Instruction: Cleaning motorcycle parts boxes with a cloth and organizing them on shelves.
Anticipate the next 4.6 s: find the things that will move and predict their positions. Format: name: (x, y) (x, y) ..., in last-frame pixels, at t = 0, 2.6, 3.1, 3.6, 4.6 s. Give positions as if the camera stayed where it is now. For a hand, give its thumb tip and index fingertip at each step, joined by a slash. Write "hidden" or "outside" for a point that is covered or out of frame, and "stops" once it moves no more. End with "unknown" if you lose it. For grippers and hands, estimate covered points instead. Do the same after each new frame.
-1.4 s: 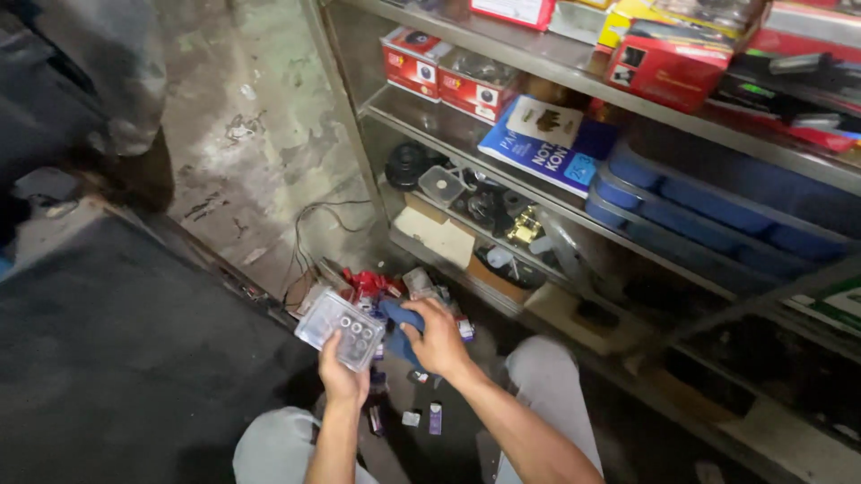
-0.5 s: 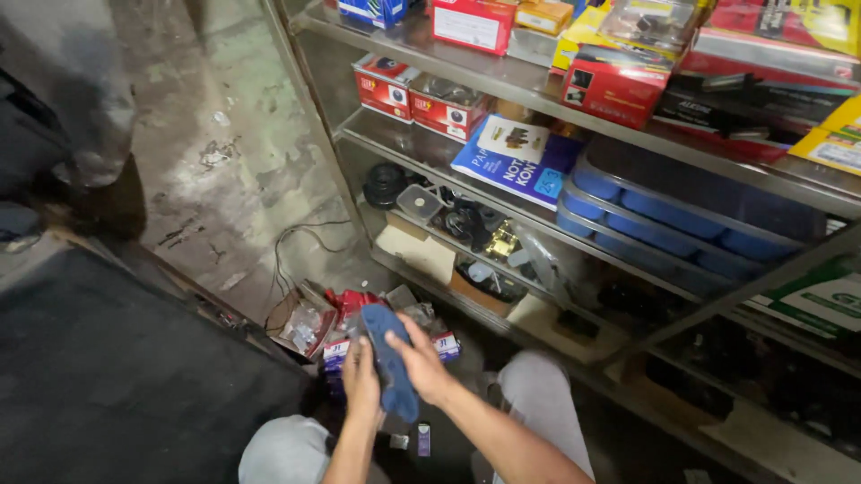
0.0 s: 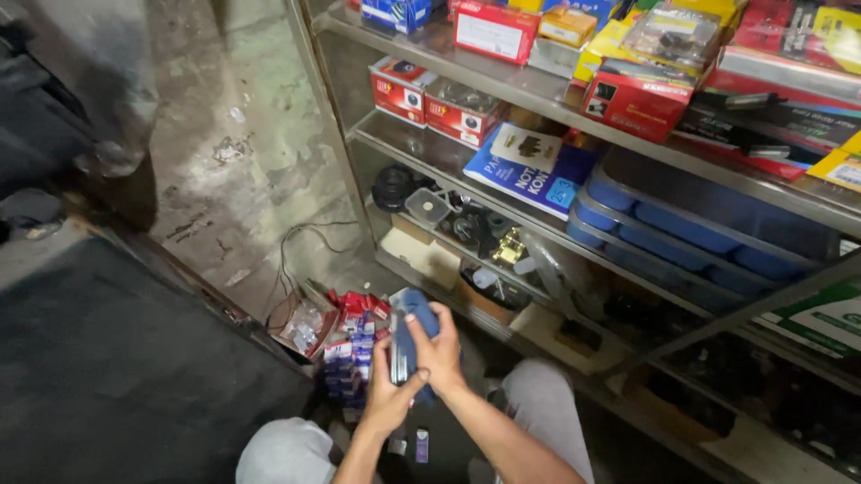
blue cleaning cloth: (416, 333) hidden hidden hidden (509, 324)
clear plastic case of round parts: (398, 347) outside outside outside hidden
left hand: (422, 376)/(398, 339) outside outside (643, 22)/(651, 14) (362, 382)/(354, 381)

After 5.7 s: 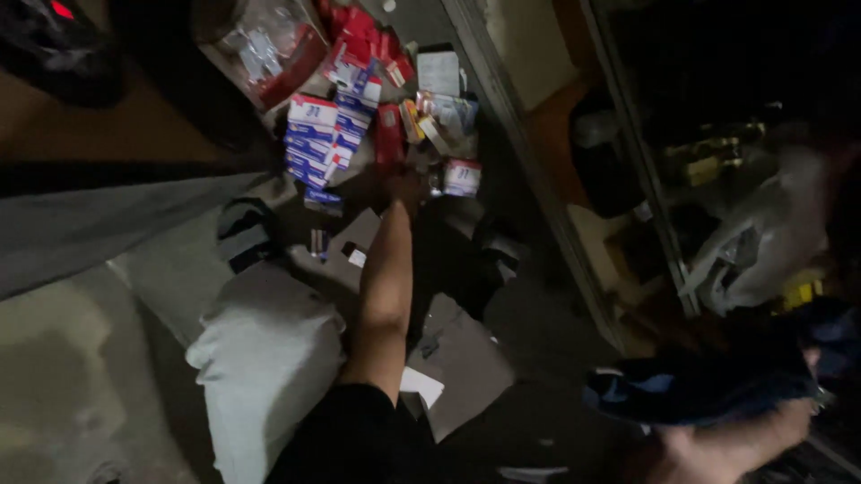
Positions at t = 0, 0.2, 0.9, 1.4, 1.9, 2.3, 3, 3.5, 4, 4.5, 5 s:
blue cleaning cloth: (713, 376) (719, 371) (716, 225) (631, 270) (631, 276) (621, 287) (549, 313) (566, 276) (629, 243) (572, 240) (579, 248)
small parts pack with red and yellow trim: hidden hidden (561, 159) (582, 306) (568, 310) (534, 259) (493, 241) (491, 221) (553, 278) (535, 277) (516, 276)
left hand: (412, 168)/(422, 172) (409, 173)/(410, 175) (518, 203)/(519, 205) (562, 334)/(569, 329) (516, 335)/(520, 333) (478, 267)/(487, 256) (498, 278)/(480, 218) (452, 234)/(468, 198) (543, 313)/(544, 263) (530, 302)/(523, 268) (531, 304)/(515, 251)
right hand: (675, 378)/(793, 366) (749, 349)/(747, 356) (796, 235)/(741, 215) (634, 255)/(688, 207) (670, 241)/(662, 217) (617, 256)/(643, 238) (529, 295)/(559, 259) (563, 285)/(575, 236) (627, 253)/(671, 205) (553, 247)/(584, 195) (590, 215)/(578, 234)

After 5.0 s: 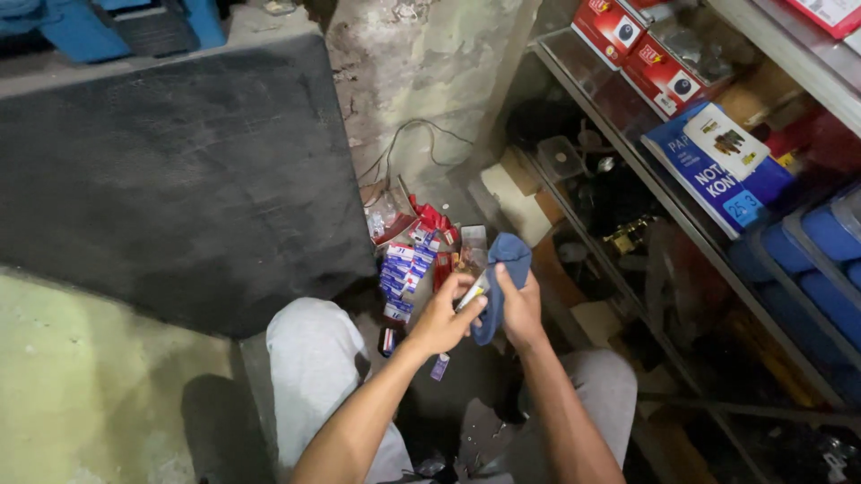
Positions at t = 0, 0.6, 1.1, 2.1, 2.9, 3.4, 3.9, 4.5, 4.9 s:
blue cleaning cloth: (502, 277) (510, 280) (532, 272) (505, 279) (497, 288) (504, 285) (510, 284) (511, 273) (508, 281)
small parts pack with red and yellow trim: (474, 292) (469, 290) (465, 280) (469, 290) (456, 295) (462, 287) (458, 273) (476, 307) (455, 283)
left hand: (481, 302)/(473, 283) (469, 300)/(465, 277) (462, 289)/(459, 270) (467, 290)/(467, 266) (455, 303)/(463, 280) (455, 292)/(457, 265) (447, 267)/(433, 241) (473, 299)/(470, 274) (452, 282)/(453, 256)
right hand: (500, 258)/(500, 271) (500, 260)/(508, 265) (556, 250)/(547, 258) (494, 269)/(517, 250) (487, 293)/(496, 264) (490, 280)/(502, 259) (508, 269)/(514, 255) (493, 270)/(511, 258) (504, 263)/(518, 253)

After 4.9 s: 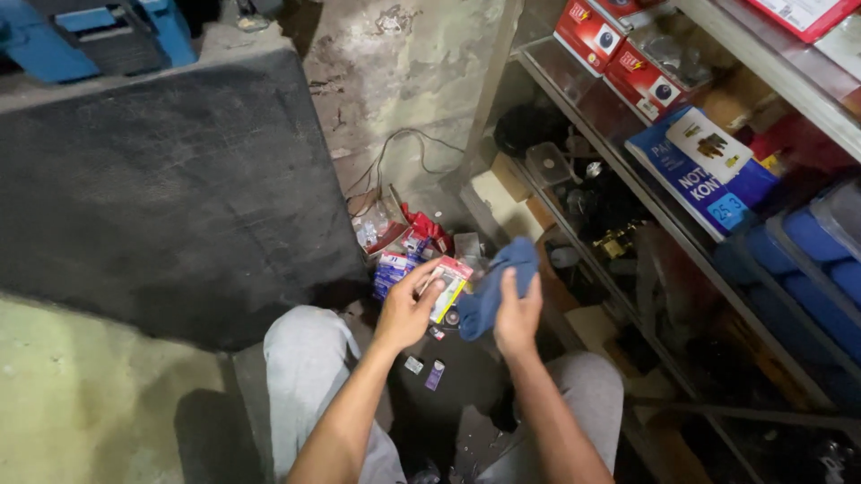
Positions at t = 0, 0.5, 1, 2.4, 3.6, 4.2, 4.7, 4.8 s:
blue cleaning cloth: (498, 285) (473, 296) (484, 289) (488, 296) (493, 296) (493, 291) (477, 279) (469, 279)
small parts pack with red and yellow trim: (445, 288) (439, 314) (450, 298) (450, 286) (459, 295) stops
left hand: (442, 287)/(442, 261) (441, 309)/(451, 288) (451, 293)/(441, 269) (452, 299)/(432, 269) (450, 319)/(456, 280) (444, 289)/(460, 271) (437, 271)/(457, 268) (435, 268)/(454, 272)
right hand: (493, 267)/(507, 257) (457, 296)/(469, 272) (470, 279)/(481, 270) (471, 296)/(479, 281) (479, 295)/(487, 282) (503, 260)/(496, 277) (480, 281)/(490, 256) (464, 295)/(465, 271)

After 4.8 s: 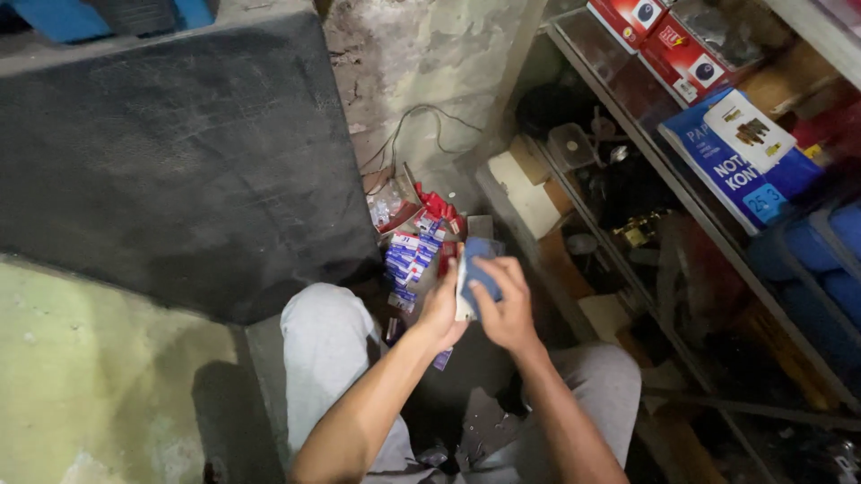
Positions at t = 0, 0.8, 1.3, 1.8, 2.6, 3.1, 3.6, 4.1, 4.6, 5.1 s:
blue cleaning cloth: (480, 269) (474, 281) (443, 320) (448, 302) (442, 305) (458, 291) (461, 284) (435, 313) (441, 315) (450, 306)
small parts pack with red and yellow trim: (464, 288) (457, 289) (417, 263) (431, 276) (437, 272) (440, 288) (441, 285) (423, 270) stops
left hand: (446, 256)/(465, 262) (459, 271)/(468, 266) (401, 247)/(421, 255) (418, 261)/(428, 275) (425, 251)/(440, 269) (442, 262)/(452, 266) (444, 269)/(445, 259) (407, 252)/(427, 262) (394, 243)/(417, 232) (393, 247)/(421, 236)
right hand: (474, 285)/(476, 261) (472, 284)/(478, 265) (446, 307)/(447, 290) (439, 304)/(443, 287) (438, 302)/(445, 289) (456, 279)/(463, 266) (454, 280)/(462, 267) (433, 310)/(436, 295) (439, 312)/(443, 293) (443, 306)/(448, 288)

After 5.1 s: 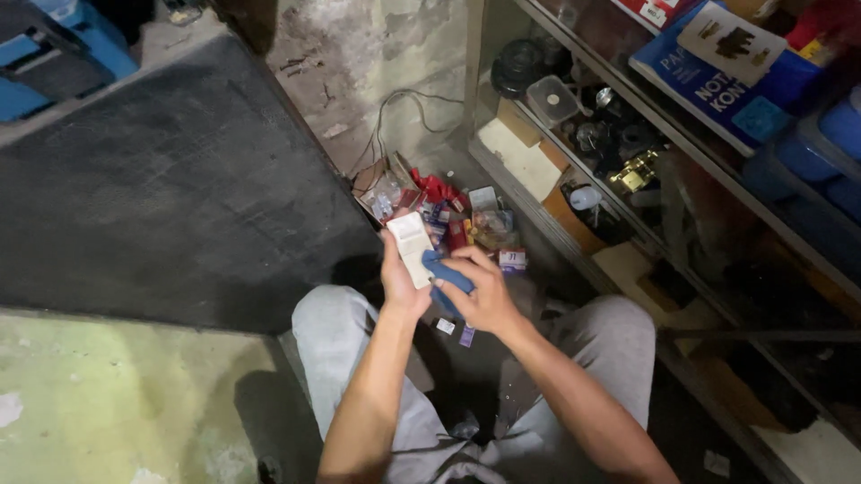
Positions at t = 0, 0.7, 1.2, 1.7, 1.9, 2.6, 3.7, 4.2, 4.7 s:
blue cleaning cloth: (447, 280) (471, 253) (474, 249) (510, 239) (476, 256) (452, 273) (499, 264) (473, 295) (481, 281)
small parts pack with red and yellow trim: (413, 249) (455, 261) (458, 258) (447, 257) (448, 262) (424, 244) (468, 248) (449, 238) (456, 246)
left hand: (382, 233)/(409, 216) (445, 249)/(456, 232) (449, 243)/(463, 231) (459, 250)/(459, 242) (437, 233)/(447, 232) (391, 223)/(420, 216) (449, 247)/(459, 235) (431, 238)/(454, 237) (443, 243)/(459, 242)
right hand: (440, 281)/(441, 262) (464, 253)/(467, 234) (470, 254)/(473, 232) (506, 229)/(510, 213) (474, 249)/(475, 229) (447, 285)/(442, 264) (491, 243)/(493, 227) (467, 268)/(462, 257) (475, 255)/(472, 243)

